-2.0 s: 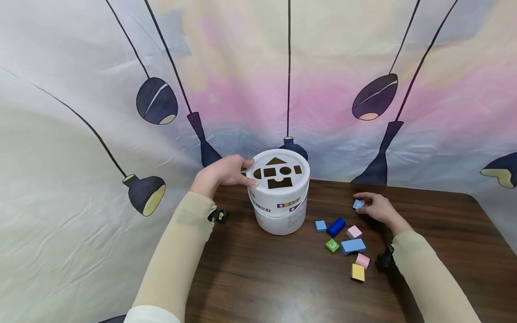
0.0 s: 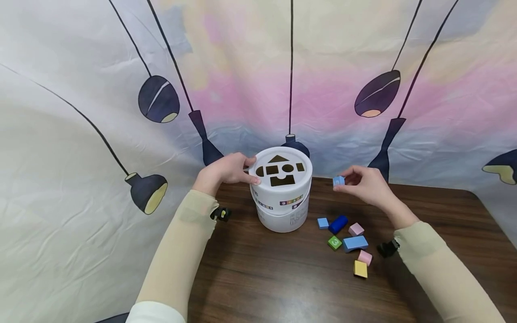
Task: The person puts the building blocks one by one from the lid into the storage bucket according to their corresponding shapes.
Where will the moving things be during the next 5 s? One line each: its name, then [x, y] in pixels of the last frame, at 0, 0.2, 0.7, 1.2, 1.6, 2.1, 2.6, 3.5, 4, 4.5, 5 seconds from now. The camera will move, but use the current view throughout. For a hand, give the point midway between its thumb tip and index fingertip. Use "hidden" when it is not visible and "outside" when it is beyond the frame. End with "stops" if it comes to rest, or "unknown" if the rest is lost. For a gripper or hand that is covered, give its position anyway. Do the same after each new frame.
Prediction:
small light blue square block: [338, 181] [332, 175] [317, 166] [308, 162] [303, 162] [301, 163] [301, 164] hidden hidden hidden hidden
right hand: [331, 184] [324, 176] [310, 166] [300, 161] [293, 161] [292, 162] [292, 163] [292, 164] [292, 164] [307, 164] [335, 195]

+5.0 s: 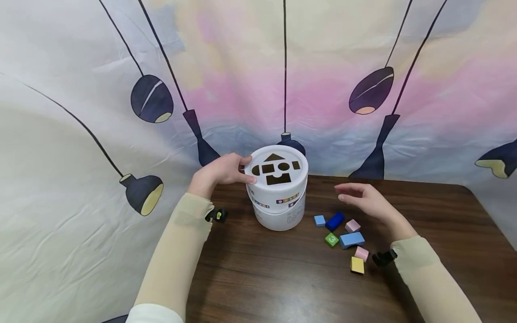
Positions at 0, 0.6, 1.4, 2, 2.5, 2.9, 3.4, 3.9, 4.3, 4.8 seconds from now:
pink cube block: [352, 226] [352, 226] [352, 226] [352, 225] [352, 225] [353, 224] [357, 224] [359, 216] [351, 203] [333, 182]
right hand: [331, 192] [348, 217] [347, 224] [347, 225] [347, 225] [349, 224] [353, 223] [356, 215] [349, 203] [331, 183]

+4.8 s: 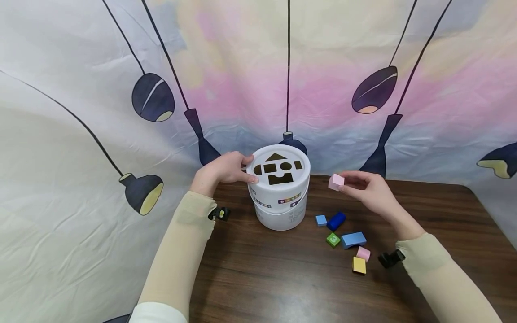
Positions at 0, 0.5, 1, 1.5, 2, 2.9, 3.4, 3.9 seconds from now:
pink cube block: [336, 182] [320, 168] [302, 165] [288, 163] [277, 162] [270, 164] stops
right hand: [333, 182] [317, 168] [299, 163] [284, 161] [273, 159] [265, 162] stops

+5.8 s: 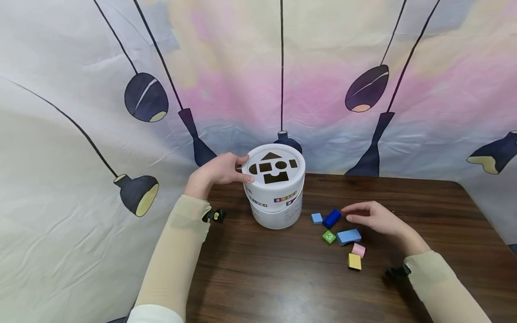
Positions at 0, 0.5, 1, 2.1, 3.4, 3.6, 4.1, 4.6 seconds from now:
light blue arch block: [349, 236] [349, 236] [349, 236] [351, 236] [352, 235] [352, 234] [352, 232] [342, 213]
right hand: [340, 215] [347, 230] [347, 235] [347, 235] [350, 234] [351, 233] [351, 231] [342, 212]

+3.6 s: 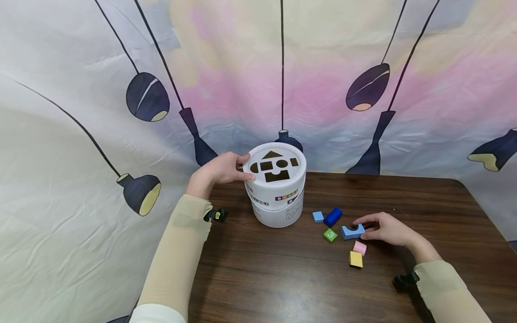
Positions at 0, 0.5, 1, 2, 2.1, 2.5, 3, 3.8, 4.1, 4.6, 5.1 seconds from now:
light blue arch block: [353, 232] [353, 230] [343, 212] [301, 175] [297, 173] [285, 168] [280, 168] [277, 172] stops
right hand: [351, 231] [351, 229] [343, 211] [303, 174] [299, 172] [286, 166] [279, 166] [276, 168] stops

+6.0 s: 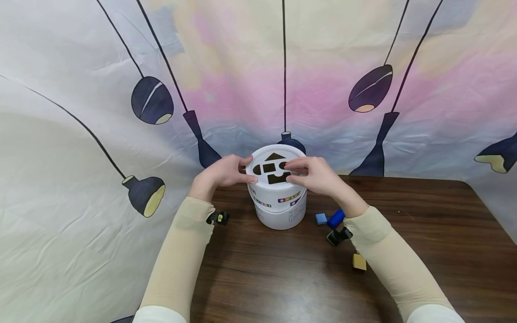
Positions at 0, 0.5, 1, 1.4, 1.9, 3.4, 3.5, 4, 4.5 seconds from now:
right hand: [279, 174] [283, 171] [309, 172] [324, 188] [333, 206] [332, 216] stops

